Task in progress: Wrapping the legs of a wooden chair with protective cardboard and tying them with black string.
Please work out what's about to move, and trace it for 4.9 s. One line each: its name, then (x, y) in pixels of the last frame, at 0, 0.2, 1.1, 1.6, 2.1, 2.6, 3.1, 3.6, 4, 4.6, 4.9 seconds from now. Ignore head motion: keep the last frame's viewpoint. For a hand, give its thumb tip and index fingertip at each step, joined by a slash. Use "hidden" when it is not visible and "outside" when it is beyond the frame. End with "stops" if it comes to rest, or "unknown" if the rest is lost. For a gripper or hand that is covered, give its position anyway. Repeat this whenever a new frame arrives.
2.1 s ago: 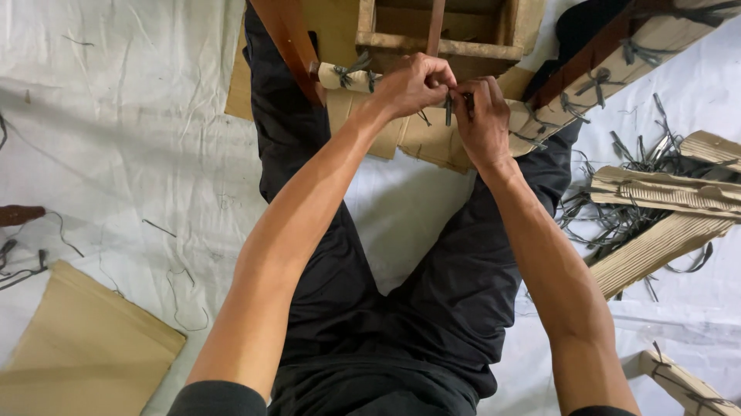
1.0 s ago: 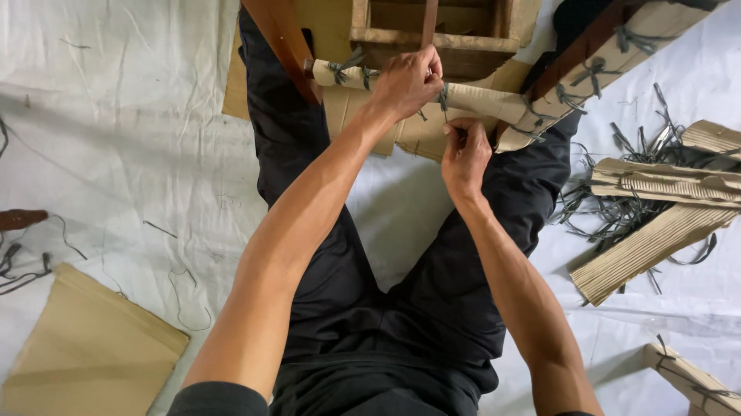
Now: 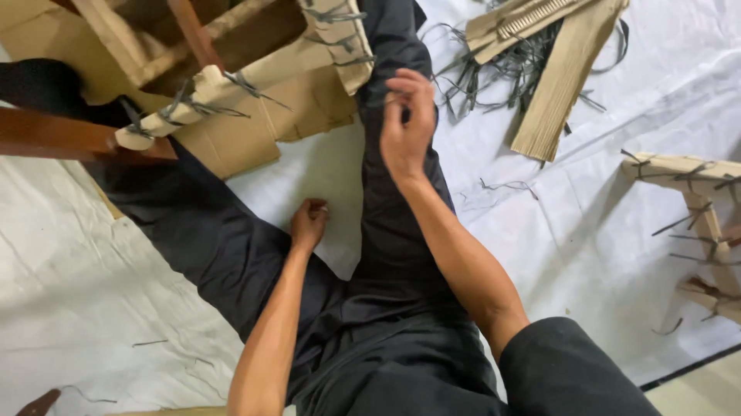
black string (short length): hidden hidden hidden (318, 144) (287, 204) (287, 177) (297, 182) stops
left hand: (325, 208)/(323, 201) (340, 218)/(339, 209) (344, 215)/(343, 208) (313, 187)/(291, 167) (273, 189)/(293, 188) (251, 154)/(271, 153) (277, 160)/(298, 164) (273, 166)/(295, 168) stops
right hand: (394, 93)/(394, 82) (450, 86)/(455, 72) (481, 62)/(509, 33) (304, 194)/(288, 165) (273, 200)/(273, 183) (288, 195)/(294, 192) stops

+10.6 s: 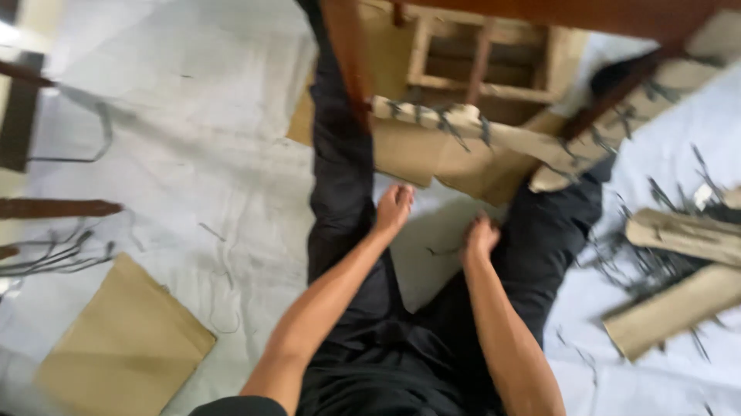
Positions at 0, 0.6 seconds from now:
black string (short length): (461, 246) (469, 187)
left hand: (409, 186)/(412, 192) (497, 103)/(495, 100)
right hand: (481, 210)/(478, 216) (486, 161)/(481, 159)

